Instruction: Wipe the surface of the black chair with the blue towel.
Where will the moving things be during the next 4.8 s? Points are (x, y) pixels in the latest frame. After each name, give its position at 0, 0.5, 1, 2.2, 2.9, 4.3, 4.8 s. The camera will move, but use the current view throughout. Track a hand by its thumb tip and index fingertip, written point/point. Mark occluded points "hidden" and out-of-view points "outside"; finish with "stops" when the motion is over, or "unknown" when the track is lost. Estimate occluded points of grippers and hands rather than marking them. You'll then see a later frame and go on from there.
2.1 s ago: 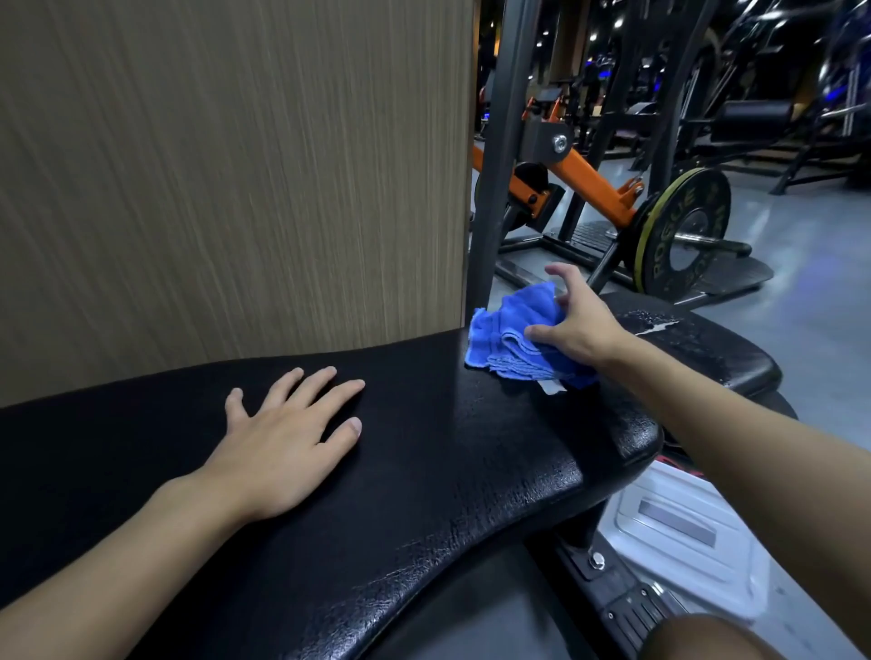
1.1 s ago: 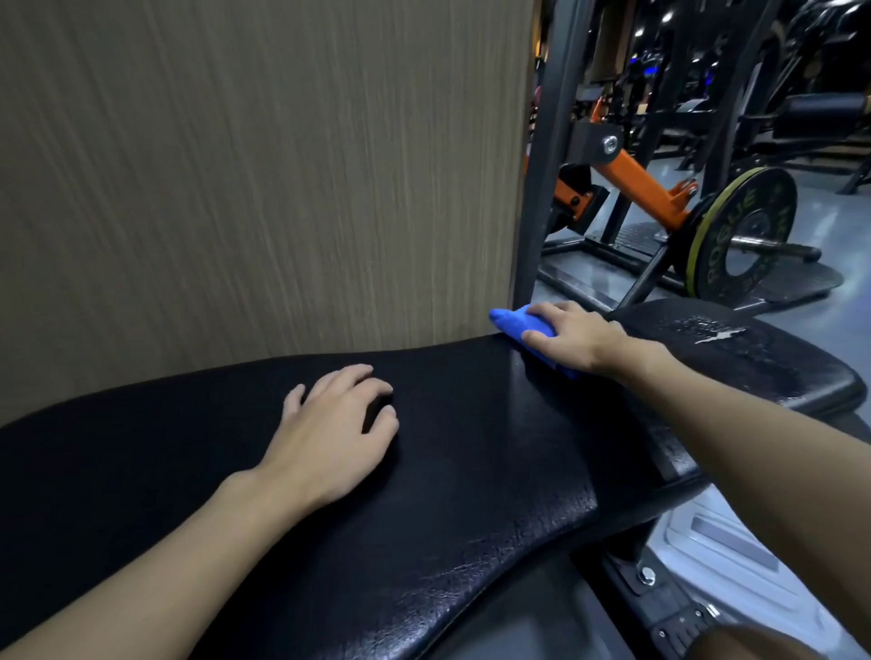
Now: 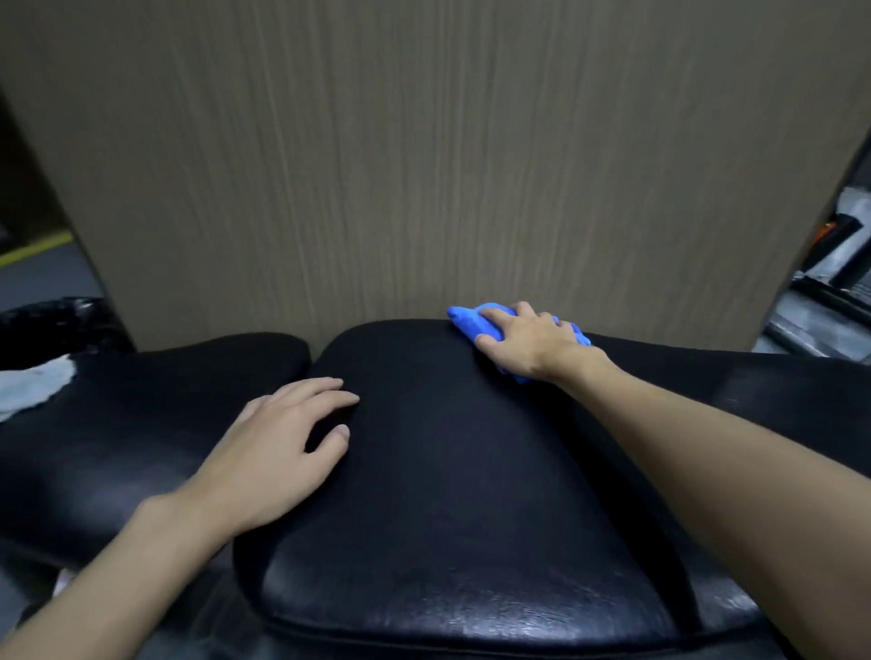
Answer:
blue towel: (506, 331) (383, 332) (351, 368) (812, 405) outside (342, 463) (492, 507)
left hand: (349, 422)/(363, 390) (300, 418)/(302, 401) (283, 427)/(289, 412) (773, 493)/(713, 429) (706, 494)/(669, 437) (239, 560)/(239, 496) (363, 534)/(358, 502)
right hand: (485, 336)/(480, 314) (354, 346)/(357, 323) (313, 380)/(305, 347) (786, 398)/(755, 363) outside (268, 490)/(279, 433) (441, 518)/(425, 452)

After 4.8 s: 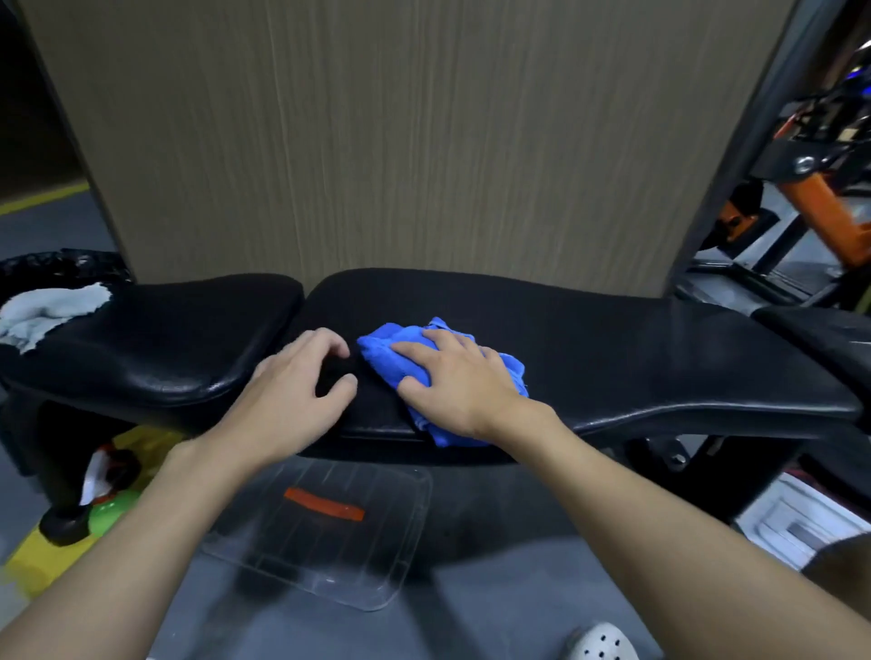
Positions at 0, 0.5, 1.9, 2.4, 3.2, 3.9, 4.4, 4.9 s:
blue towel: (438, 373) (659, 374) (416, 426) (333, 421) (463, 427) (699, 408) (790, 413) (814, 405)
left hand: (352, 376)/(348, 358) (524, 408)/(521, 390) (283, 398)/(308, 388) (236, 391)/(252, 356) (379, 393)/(395, 384) (573, 381)/(580, 387) (699, 374)/(707, 372) (702, 362)/(706, 360)
right hand: (403, 375)/(393, 341) (633, 367)/(616, 339) (372, 423)/(383, 368) (297, 469)/(304, 390) (427, 458)/(441, 396) (672, 395)/(706, 377) (777, 401)/(805, 383) (801, 374)/(839, 369)

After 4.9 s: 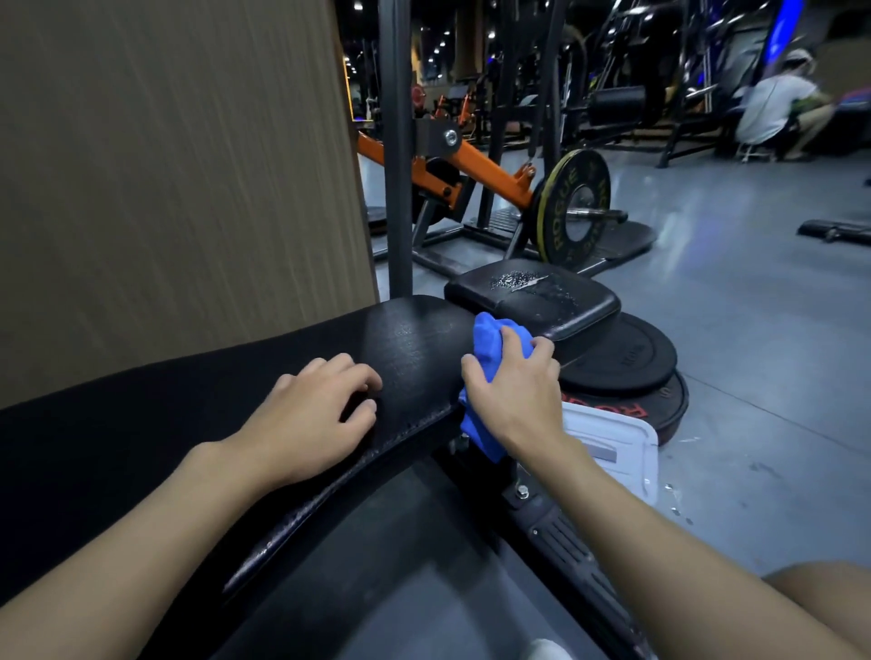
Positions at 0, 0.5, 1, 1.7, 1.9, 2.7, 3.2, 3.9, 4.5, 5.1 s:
blue towel: (494, 378) (470, 339) (439, 322) (343, 332) (319, 336) (84, 396) outside outside outside (66, 600)
left hand: (373, 396)/(382, 386) (336, 340)/(343, 327) (299, 356)/(298, 333) (200, 377)/(206, 353) (92, 417)/(101, 386) outside outside outside outside outside
right hand: (471, 356)/(501, 333) (426, 330)/(458, 315) (395, 320)/(417, 294) (282, 331)/(292, 321) (256, 334)/(278, 330) outside/(45, 394) outside outside outside outside

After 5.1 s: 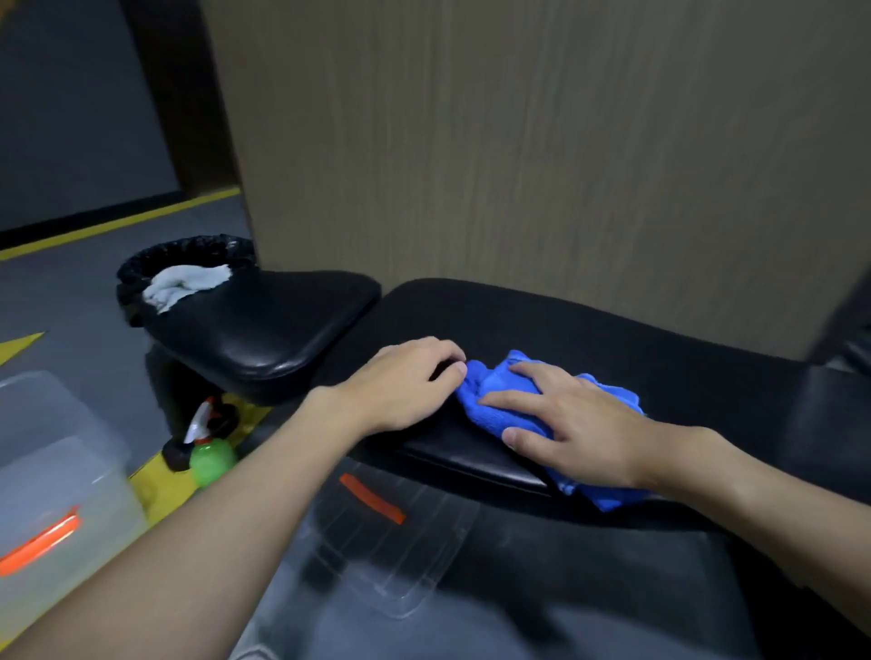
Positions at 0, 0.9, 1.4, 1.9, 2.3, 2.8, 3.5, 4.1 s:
blue towel: (555, 422) outside outside outside outside outside outside outside
left hand: (460, 363)/(467, 363) outside outside outside outside outside outside outside
right hand: (503, 427)/(477, 394) outside outside outside outside outside outside outside

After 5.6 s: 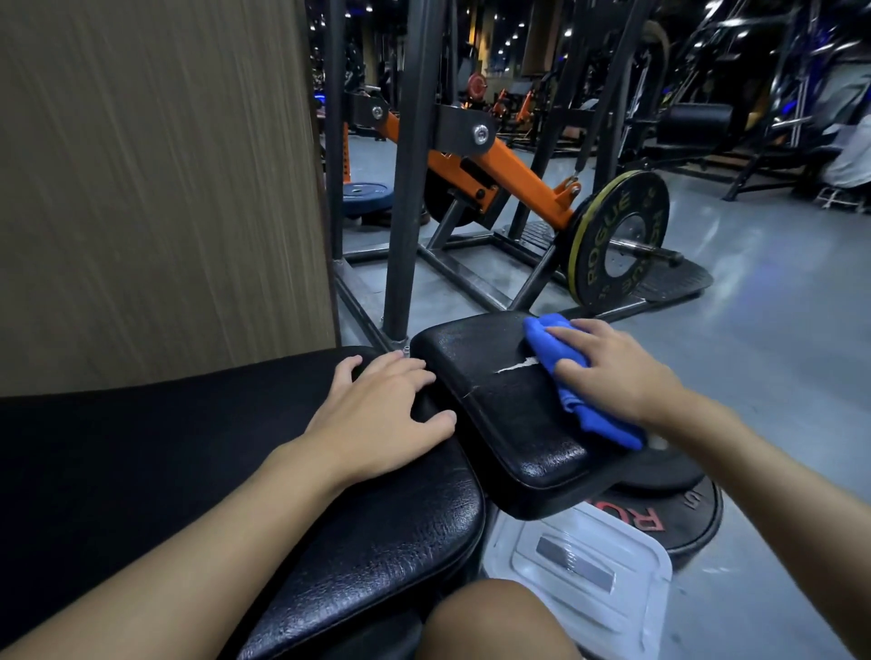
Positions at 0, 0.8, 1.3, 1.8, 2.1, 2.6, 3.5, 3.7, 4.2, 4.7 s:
blue towel: (580, 378) (595, 440) (629, 427) (570, 355) (488, 333) (463, 361) (549, 460) (569, 483) (581, 441) (553, 475)
left hand: (456, 409)/(439, 368) (438, 395)/(452, 358) (439, 397)/(454, 360) (441, 388)/(434, 341) (420, 376)/(394, 332) (372, 379)/(370, 324) (412, 403)/(434, 374) (423, 421)/(459, 383) (435, 427)/(454, 384) (379, 455)/(417, 396)
right hand: (555, 361)/(539, 330) (573, 445)/(581, 403) (634, 418)/(622, 382) (548, 338)/(530, 310) (457, 311)/(440, 307) (421, 363)/(394, 353) (502, 474)/(466, 456) (546, 513)/(498, 493) (576, 431)/(546, 395) (513, 450)/(483, 413)

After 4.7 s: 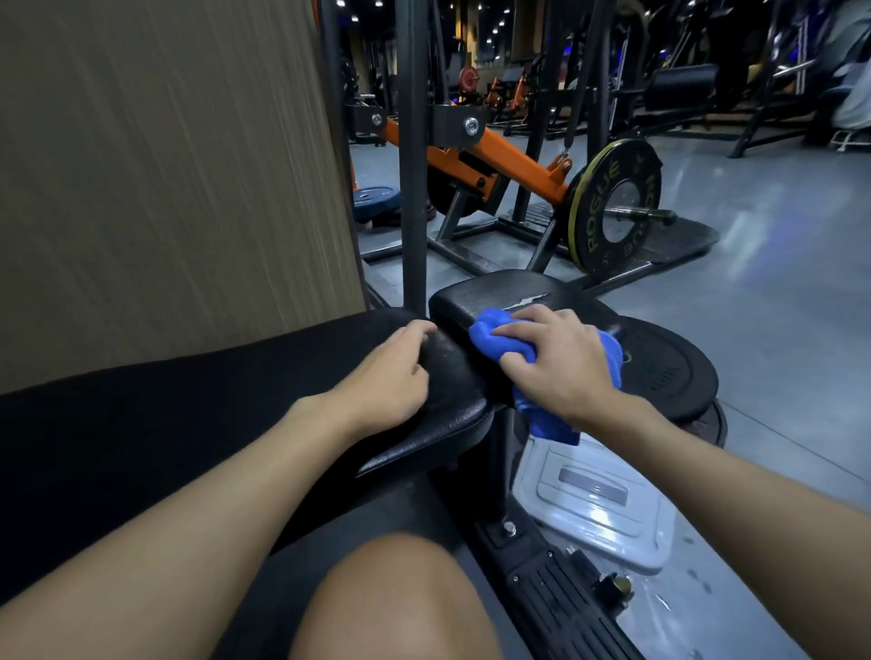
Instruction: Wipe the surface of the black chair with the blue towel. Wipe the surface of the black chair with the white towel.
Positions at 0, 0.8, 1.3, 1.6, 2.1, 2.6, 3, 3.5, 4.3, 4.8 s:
blue towel: (544, 367) (161, 397) outside hidden hidden hidden outside outside outside outside
left hand: (416, 365)/(439, 325) (31, 410)/(45, 433) outside unknown
right hand: (512, 350)/(490, 334) (148, 374)/(109, 341) outside unknown

